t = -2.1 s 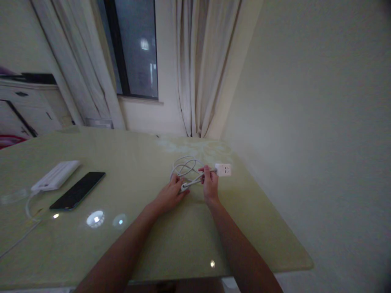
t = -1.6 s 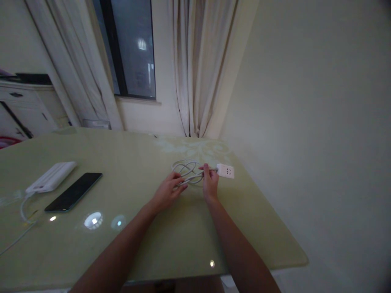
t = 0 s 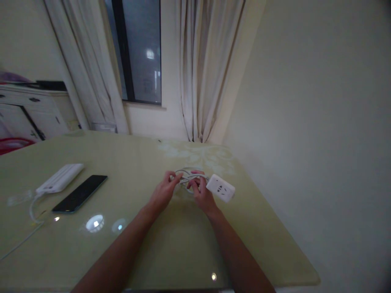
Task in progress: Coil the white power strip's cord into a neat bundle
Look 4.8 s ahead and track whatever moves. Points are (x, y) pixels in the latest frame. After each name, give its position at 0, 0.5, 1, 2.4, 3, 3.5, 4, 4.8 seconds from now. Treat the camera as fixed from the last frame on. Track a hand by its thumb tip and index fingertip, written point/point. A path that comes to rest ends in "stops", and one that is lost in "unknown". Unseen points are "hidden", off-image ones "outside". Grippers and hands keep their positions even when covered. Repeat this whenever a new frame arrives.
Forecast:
white power strip with cord: (221, 188) (216, 183) (221, 180) (241, 177) (205, 168) (198, 170) (205, 174) (201, 180)
left hand: (175, 184)/(182, 175) (175, 177)/(179, 172) (178, 181)/(182, 175) (179, 178)/(183, 184) (169, 177)/(172, 180) (172, 189)/(174, 193) (163, 178)/(157, 184) (160, 169)/(164, 170)
right hand: (191, 180)/(190, 174) (195, 176)/(191, 174) (196, 176)/(192, 175) (227, 171)/(223, 174) (198, 171)/(198, 179) (190, 184)/(191, 191) (193, 176)/(191, 188) (183, 184)/(181, 185)

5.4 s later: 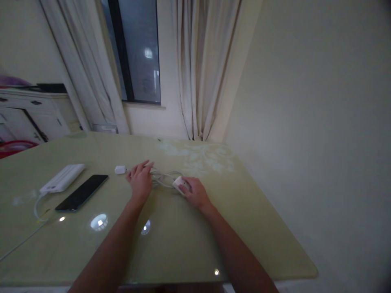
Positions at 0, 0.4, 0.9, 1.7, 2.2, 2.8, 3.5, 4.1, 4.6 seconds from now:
white power strip with cord: (181, 186) (171, 199) (135, 180) (124, 180) (135, 187) (177, 203) (186, 249) (183, 253) (187, 258)
left hand: (148, 171)/(154, 163) (177, 190)/(176, 185) (148, 182)/(158, 175) (165, 180)/(164, 176) (161, 180)/(159, 183) (173, 175)/(170, 169) (188, 188)/(180, 201) (172, 175)/(171, 175) (173, 176)/(172, 173)
right hand: (179, 186)/(180, 179) (172, 197)/(175, 185) (174, 200)/(177, 183) (180, 191)/(177, 186) (182, 185)/(182, 179) (192, 177)/(192, 179) (188, 175)/(184, 177) (191, 175)/(192, 181) (192, 174)/(191, 174)

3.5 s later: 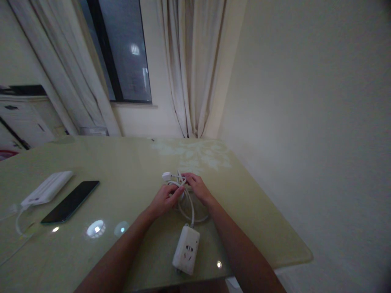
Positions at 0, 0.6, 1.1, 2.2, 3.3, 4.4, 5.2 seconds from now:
white power strip with cord: (186, 249) (183, 253) (188, 258) (192, 263) (192, 206) (178, 210) (180, 217)
left hand: (184, 187)/(178, 201) (168, 175)/(167, 175) (169, 175)/(168, 173) (174, 184)/(179, 176) (154, 172)/(154, 172) (173, 180)/(178, 177) (166, 173)/(166, 175)
right hand: (185, 174)/(180, 176) (187, 173)/(189, 179) (188, 173)/(188, 172) (187, 184)/(181, 171) (201, 170)/(202, 164) (189, 176)/(183, 174) (191, 171)/(190, 171)

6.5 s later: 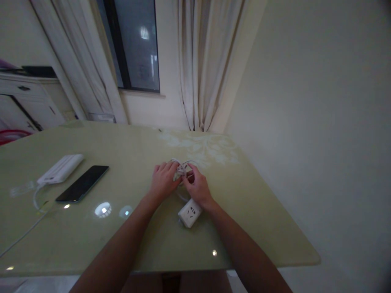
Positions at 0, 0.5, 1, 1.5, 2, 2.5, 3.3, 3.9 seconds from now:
white power strip with cord: (190, 213) (192, 211) (189, 208) (189, 207) (200, 215) stops
left hand: (181, 176)/(179, 166) (156, 165)/(154, 158) (159, 178)/(167, 172) (180, 180)/(179, 176) (183, 175)/(185, 176) (164, 175)/(175, 169) (158, 170)/(172, 162) (175, 184)/(188, 174)
right hand: (183, 178)/(186, 164) (192, 169)/(193, 169) (205, 163)/(205, 164) (201, 166)/(202, 165) (193, 168)/(192, 167) (221, 162)/(223, 156) (222, 159)/(221, 154) (227, 158)/(219, 160)

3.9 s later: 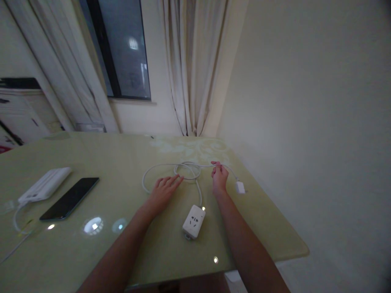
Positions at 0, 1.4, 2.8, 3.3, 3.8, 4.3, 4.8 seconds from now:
white power strip with cord: (194, 221) (192, 232) (192, 235) (192, 234) (190, 237) (188, 244) (187, 243)
left hand: (169, 190)/(182, 179) (184, 189)/(182, 185) (179, 186)/(182, 186) (186, 191)/(180, 191) (183, 185)/(179, 181) (184, 186)/(179, 172) (175, 177)/(173, 169)
right hand: (218, 160)/(211, 163) (188, 175)/(186, 181) (170, 194)/(171, 176) (195, 165)/(196, 171) (186, 171)/(184, 177) (179, 183)/(176, 182) (179, 190)/(177, 177)

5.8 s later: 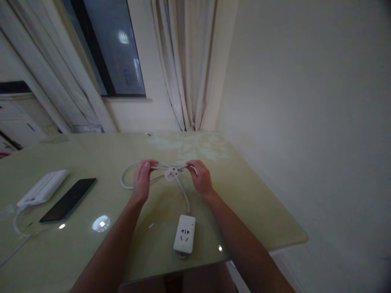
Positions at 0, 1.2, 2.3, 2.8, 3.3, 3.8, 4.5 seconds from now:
white power strip with cord: (185, 234) (187, 233) (186, 258) (182, 264) (180, 265) (167, 260) (161, 257)
left hand: (149, 163)/(156, 165) (171, 175)/(165, 170) (180, 179)/(180, 160) (180, 179)/(180, 162) (175, 173)/(176, 162) (151, 160)/(136, 155) (148, 173)/(150, 170)
right hand: (188, 166)/(186, 164) (192, 162)/(195, 161) (187, 169)/(184, 167) (184, 177)/(178, 169) (179, 172)/(175, 174) (183, 173)/(184, 167) (222, 152)/(217, 154)

